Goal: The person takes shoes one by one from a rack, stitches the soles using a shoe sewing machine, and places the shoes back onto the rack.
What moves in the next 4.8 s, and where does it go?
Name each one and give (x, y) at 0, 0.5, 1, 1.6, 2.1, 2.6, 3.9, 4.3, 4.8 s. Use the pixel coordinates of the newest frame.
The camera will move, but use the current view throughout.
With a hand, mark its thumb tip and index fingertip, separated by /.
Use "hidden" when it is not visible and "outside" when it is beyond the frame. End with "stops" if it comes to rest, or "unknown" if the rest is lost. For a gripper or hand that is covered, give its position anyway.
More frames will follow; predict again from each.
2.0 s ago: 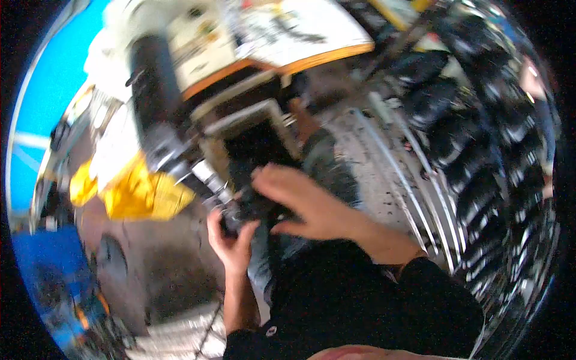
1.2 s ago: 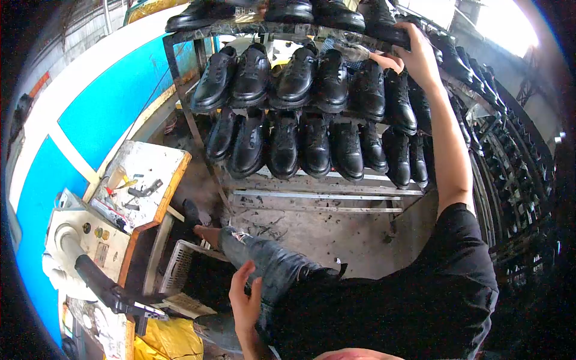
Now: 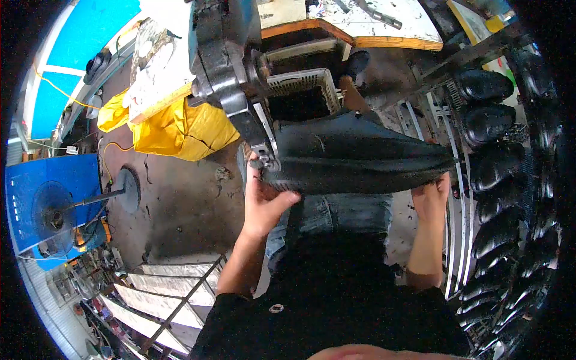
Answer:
black leather shoe: (353, 157) (383, 143) (313, 140) (261, 148) (289, 153) (300, 151) (336, 128) (299, 146) (285, 146)
left hand: (299, 194)/(266, 145) (313, 188)/(270, 135) (244, 189)/(211, 149) (205, 182)/(159, 167) (285, 172)/(271, 125) (285, 187)/(266, 143) (247, 176)/(249, 147) (210, 180)/(224, 164) (268, 183)/(225, 118)
right hand: (431, 181)/(429, 147) (470, 164)/(472, 120) (389, 159)/(407, 109) (316, 169)/(324, 120) (295, 174)/(293, 127) (315, 183)/(322, 124) (398, 168)/(408, 79) (340, 187)/(351, 95) (297, 186)/(286, 111)

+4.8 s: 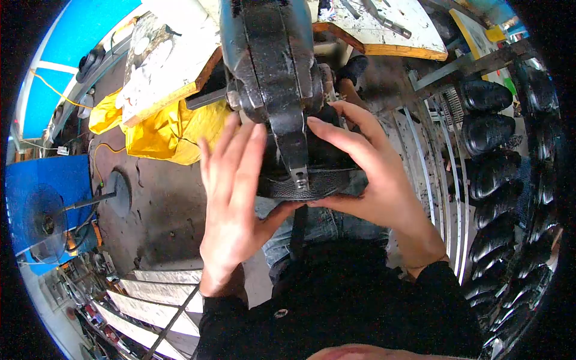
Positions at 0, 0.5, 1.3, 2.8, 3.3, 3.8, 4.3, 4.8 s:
black leather shoe: (311, 162) (310, 160) (372, 149) hidden hidden hidden hidden hidden
black leather shoe: hidden hidden hidden hidden (368, 174) (381, 159) (389, 165) (369, 154)
left hand: (285, 198)/(247, 129) (306, 209)/(269, 146) (291, 195)/(280, 165) (372, 210)/(380, 186) (320, 203)/(289, 144) (340, 210)/(297, 136) (333, 215)/(300, 145) (287, 203)/(256, 147)
right hand: (320, 203)/(316, 125) (324, 193)/(342, 121) (428, 185)/(451, 109) unknown

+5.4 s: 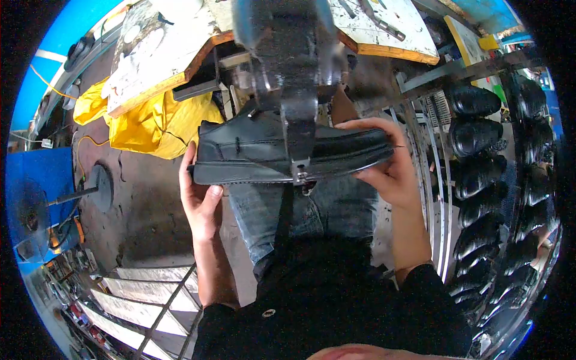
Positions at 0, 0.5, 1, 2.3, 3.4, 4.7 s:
black leather shoe: (284, 151) (305, 157) (305, 156) (360, 127) (309, 150) (300, 155)
left hand: (223, 186)/(188, 146) (294, 188)/(263, 133) (295, 191)/(276, 145) (251, 179)/(250, 159) (233, 195)/(187, 143) (238, 201)/(162, 154)
right hand: (353, 175)/(364, 119) (318, 181)/(325, 128) (315, 188)/(325, 122) (417, 177)/(436, 74) (357, 193)/(378, 118) (313, 197)/(321, 112)

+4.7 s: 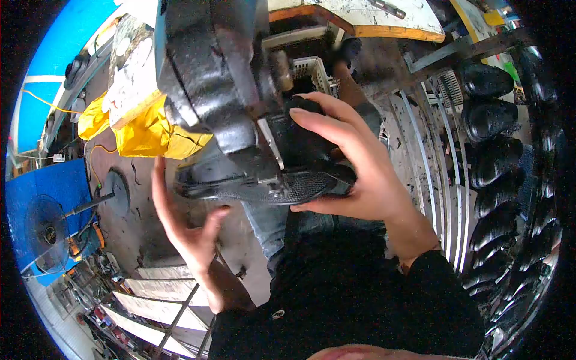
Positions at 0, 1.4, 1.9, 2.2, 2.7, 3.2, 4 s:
black leather shoe: (284, 162) (305, 158) (366, 159) (460, 187) hidden hidden hidden
left hand: (233, 208)/(154, 169) (298, 200)/(247, 146) (290, 197)/(280, 161) (329, 157)/(333, 142) (361, 181)/(363, 169) (352, 178)/(354, 167) (370, 190)/(376, 157)
right hand: (304, 204)/(301, 113) (339, 198)/(339, 150) (422, 194)/(443, 129) (468, 244)/(498, 219) unknown

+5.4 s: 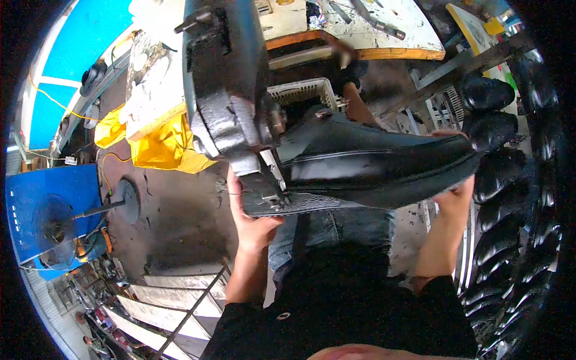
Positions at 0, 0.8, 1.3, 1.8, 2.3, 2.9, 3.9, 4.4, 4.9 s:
black leather shoe: (360, 166) (268, 176) (263, 177) (294, 185) (306, 175) (347, 156) (281, 178) (294, 180) (300, 173)
left hand: (286, 214)/(235, 160) (214, 220)/(177, 174) (218, 218)/(166, 182) (295, 201)/(283, 167) (296, 214)/(276, 169) (279, 209)/(253, 163) (203, 211)/(196, 183) (282, 210)/(267, 159) (300, 218)/(267, 175)
right hand: (421, 190)/(438, 134) (331, 192)/(338, 139) (312, 197)/(314, 151) (306, 206)/(304, 160) (319, 207)/(328, 143) (390, 175)/(396, 108) (324, 209)/(328, 133) (306, 218)/(290, 148) (325, 212)/(327, 161)

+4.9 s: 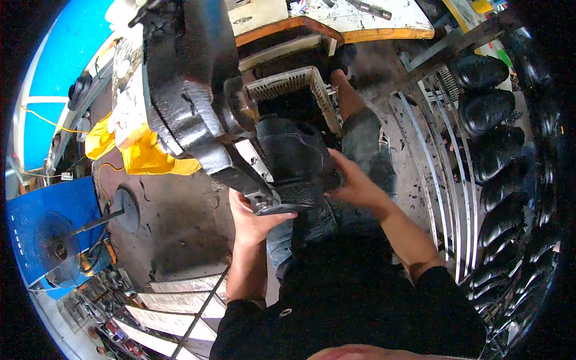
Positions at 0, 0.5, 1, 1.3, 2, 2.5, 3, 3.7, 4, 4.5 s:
black leather shoe: (292, 164) (332, 153) (301, 156) (299, 158) (295, 160) (313, 165) hidden hidden hidden hidden
left hand: (296, 212)/(257, 169) (300, 212)/(267, 172) (306, 207)/(269, 150) (302, 212)/(272, 149) (294, 216)/(261, 152) (280, 172)/(280, 147) (386, 236)/(401, 216) (380, 222)/(389, 205) stops
right hand: (322, 203)/(320, 149) (399, 177)/(403, 124) (307, 206)/(325, 116) (298, 205)/(315, 122) (311, 204)/(304, 125) (364, 205)/(373, 154) unknown

